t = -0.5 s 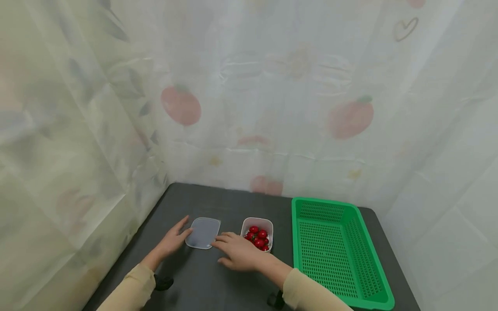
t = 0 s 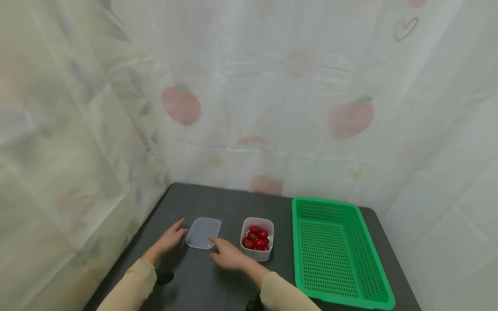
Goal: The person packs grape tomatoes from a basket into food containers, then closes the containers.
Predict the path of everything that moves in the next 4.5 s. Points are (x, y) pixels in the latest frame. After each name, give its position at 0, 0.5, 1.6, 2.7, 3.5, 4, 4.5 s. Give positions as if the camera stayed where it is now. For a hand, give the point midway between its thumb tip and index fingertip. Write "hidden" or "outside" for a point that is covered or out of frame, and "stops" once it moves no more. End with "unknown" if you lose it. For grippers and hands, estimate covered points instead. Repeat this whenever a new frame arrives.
translucent square plastic lid: (203, 233) (203, 233) (203, 230) (242, 206) (255, 221) (257, 226) (257, 232)
left hand: (179, 225) (181, 224) (182, 223) (220, 208) (235, 224) (236, 228) (237, 234)
right hand: (202, 248) (207, 242) (208, 235) (251, 212) (262, 225) (263, 232) (264, 241)

